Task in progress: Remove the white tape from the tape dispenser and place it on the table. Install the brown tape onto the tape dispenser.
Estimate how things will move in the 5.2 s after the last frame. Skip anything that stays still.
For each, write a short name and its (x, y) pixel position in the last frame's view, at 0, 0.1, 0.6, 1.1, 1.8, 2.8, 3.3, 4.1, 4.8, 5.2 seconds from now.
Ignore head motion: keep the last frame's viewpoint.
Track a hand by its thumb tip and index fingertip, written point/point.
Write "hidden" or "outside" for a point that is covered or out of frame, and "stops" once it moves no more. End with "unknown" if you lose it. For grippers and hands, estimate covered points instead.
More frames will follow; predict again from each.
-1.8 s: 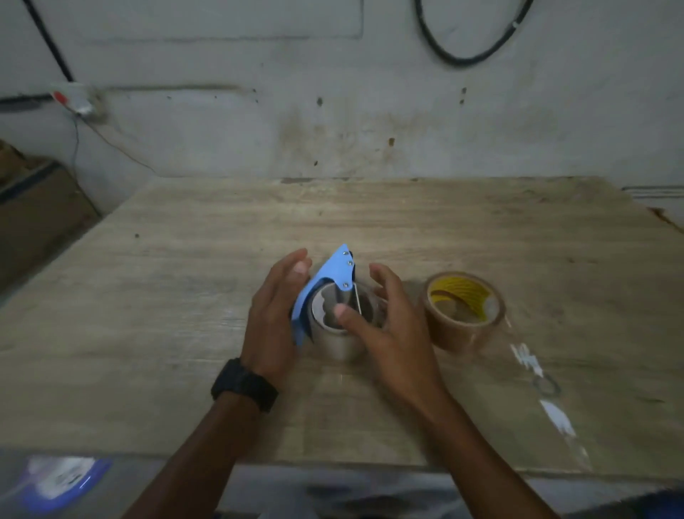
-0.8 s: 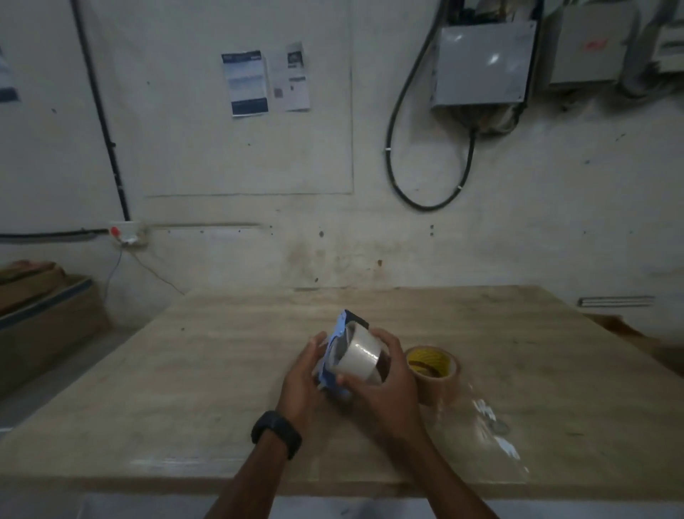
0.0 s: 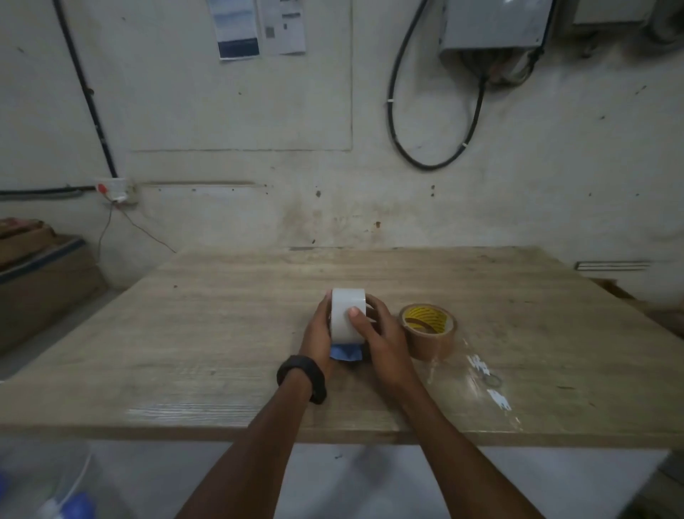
blue tape dispenser: (345, 345) (346, 346) (341, 339) (335, 321) (334, 319) (361, 299) (417, 288) (415, 288) (330, 323) (325, 321)
white tape roll: (348, 316) (348, 316) (350, 315) (369, 307) (375, 308) (497, 278) (536, 295) (536, 275) (544, 292) (544, 292)
left hand: (330, 298)/(355, 307) (331, 299)/(353, 307) (330, 292)/(348, 302) (316, 291)/(339, 300) (316, 291)/(338, 300) (354, 271)/(370, 276) (414, 259)/(428, 266) (410, 258)/(427, 266) (317, 295)/(338, 299) (312, 294)/(330, 300)
right hand: (349, 310)/(355, 295) (350, 310)/(355, 295) (352, 307)/(356, 295) (378, 299)/(370, 292) (399, 291)/(375, 303) (508, 259)/(510, 268) (512, 293)/(548, 279) (514, 272)/(520, 270) (407, 337)/(423, 296) (422, 318)/(439, 285)

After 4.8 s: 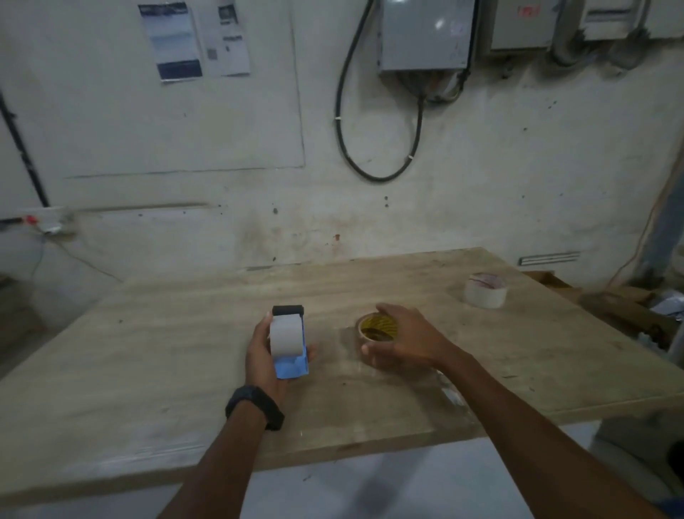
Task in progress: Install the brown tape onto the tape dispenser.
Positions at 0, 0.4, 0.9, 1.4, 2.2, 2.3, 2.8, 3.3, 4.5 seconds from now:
blue tape dispenser: (289, 341) (282, 341) (284, 341) (298, 340) (297, 340) (295, 339) (287, 334) (310, 337) (306, 336)
brown tape roll: (379, 339) (381, 328) (381, 305) (378, 331) (348, 332) (349, 331) (353, 319) (343, 330) (319, 335)
left hand: (272, 315)/(293, 318) (267, 315)/(286, 319) (268, 315)/(288, 318) (288, 319)/(309, 312) (286, 324)/(317, 323) (282, 324)/(316, 319) (273, 316)/(292, 313) (302, 324)/(304, 309) (297, 318)/(286, 303)
right hand: (363, 347)/(377, 305) (375, 327)/(390, 293) (401, 301)/(381, 290) (391, 298)/(357, 316) (364, 300)/(344, 316) (346, 328)/(347, 305) (357, 313)/(355, 308) (353, 318)/(342, 309) (330, 332)/(331, 340)

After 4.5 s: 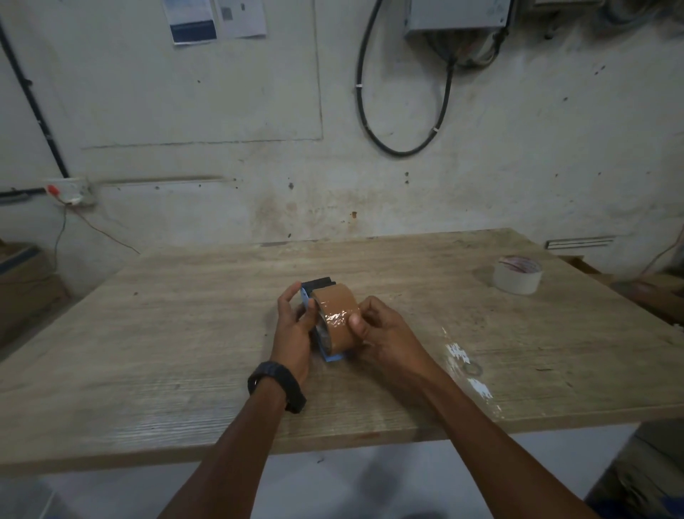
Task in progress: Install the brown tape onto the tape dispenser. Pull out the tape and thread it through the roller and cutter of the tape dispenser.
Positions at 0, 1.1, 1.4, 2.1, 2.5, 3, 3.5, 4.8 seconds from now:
blue tape dispenser: (323, 317) (332, 334) (331, 335) (335, 339) (338, 346) (338, 352) (335, 353) (326, 309)
brown tape roll: (338, 318) (344, 322) (344, 323) (346, 324) (351, 330) (355, 334) (352, 332) (344, 323)
left hand: (314, 297)/(302, 281) (337, 299)/(334, 281) (339, 293)/(337, 288) (337, 278)/(335, 283) (335, 274)/(333, 282) (333, 282)/(336, 291) (318, 314)/(323, 333) (321, 269)/(343, 282)
right hand: (350, 314)/(350, 322) (344, 325)/(349, 308) (343, 326)/(349, 308) (344, 327)/(352, 311) (357, 312)/(357, 319) (344, 276)/(342, 292) (349, 285)/(344, 295) (365, 283)/(357, 290)

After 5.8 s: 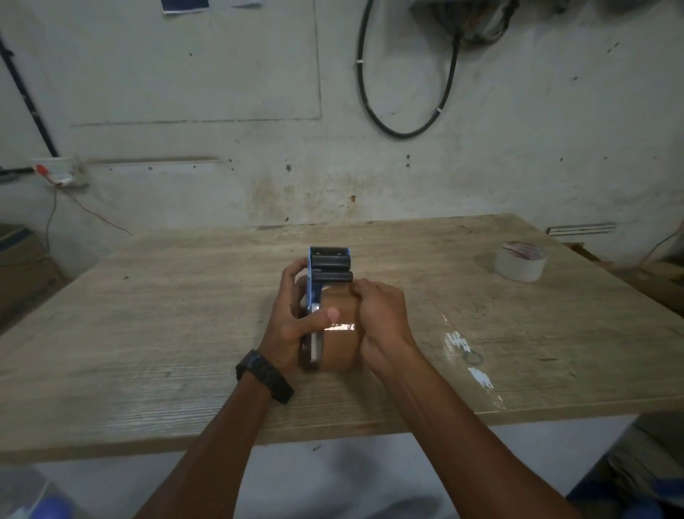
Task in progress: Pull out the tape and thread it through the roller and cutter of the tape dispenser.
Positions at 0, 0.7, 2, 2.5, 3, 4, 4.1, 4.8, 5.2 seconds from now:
blue tape dispenser: (323, 294) (321, 299) (318, 305) (313, 300) (308, 299) (313, 304) (312, 305) (304, 306) (298, 308)
brown tape roll: (339, 327) (343, 335) (342, 340) (341, 337) (338, 333) (338, 340) (337, 341) (332, 341) (330, 340)
left hand: (346, 311)/(319, 261) (311, 273)/(321, 260) (318, 281)/(330, 270) (312, 281)/(329, 273) (301, 273)/(320, 266) (309, 282)/(332, 289) (305, 283)/(329, 291) (301, 282)/(327, 283) (293, 282)/(315, 288)
right hand: (354, 285)/(346, 286) (353, 271)/(348, 283) (346, 277)/(339, 275) (347, 268)/(338, 255) (339, 269)/(331, 268) (351, 275)/(344, 271) (350, 275)/(343, 275) (346, 281)/(331, 278) (323, 286)/(319, 279)

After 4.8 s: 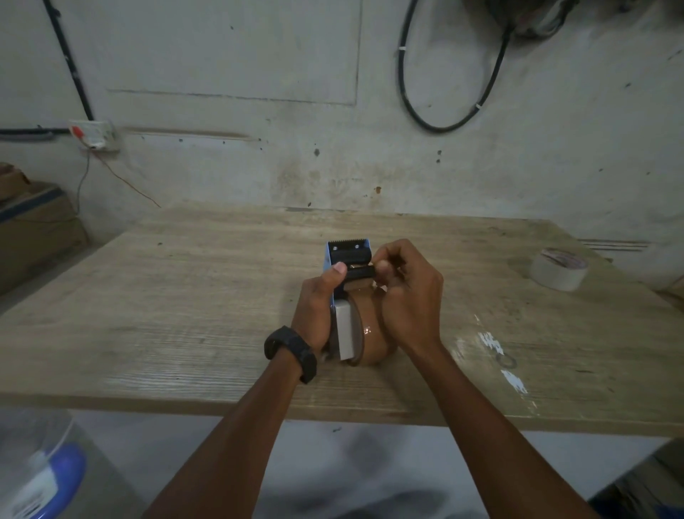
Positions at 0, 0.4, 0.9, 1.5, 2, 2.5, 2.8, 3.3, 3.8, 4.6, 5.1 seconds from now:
blue tape dispenser: (344, 289) (338, 290) (347, 297) (339, 293) (347, 291) (358, 284) (354, 284) (356, 284) (350, 286) stops
left hand: (345, 264)/(368, 269) (336, 263)/(354, 273) (349, 269)/(364, 276) (334, 258)/(366, 264) (334, 248)/(372, 263) (345, 250)/(374, 277) (337, 248)/(377, 265) (340, 245)/(375, 257) (338, 252)/(362, 259) (337, 252)/(363, 260) (342, 250)/(363, 260)
right hand: (388, 269)/(375, 264) (365, 271)/(361, 264) (378, 261)/(369, 267) (376, 268)/(371, 272) (391, 265)/(386, 267) (393, 252)/(387, 256) (386, 249)/(380, 258) (392, 254)/(386, 258) (385, 254)/(381, 257) (378, 261)/(376, 251) (382, 267)/(371, 244)

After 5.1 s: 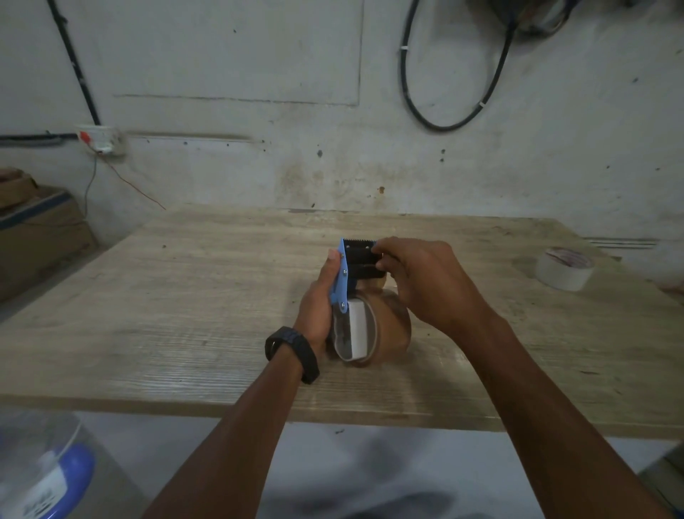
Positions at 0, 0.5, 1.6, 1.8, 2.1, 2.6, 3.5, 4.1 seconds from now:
left hand: (343, 251)/(365, 261) (341, 251)/(364, 260) (336, 253)/(368, 267) (336, 249)/(364, 261) (336, 254)/(368, 270) (334, 252)/(367, 265) (328, 253)/(361, 262) (336, 254)/(368, 269)
right hand: (383, 268)/(372, 246) (378, 279)/(367, 263) (388, 266)/(376, 259) (389, 265)/(377, 259) (377, 259)/(374, 259) (380, 253)/(380, 256) (383, 264)/(379, 249) (388, 275)/(382, 268)

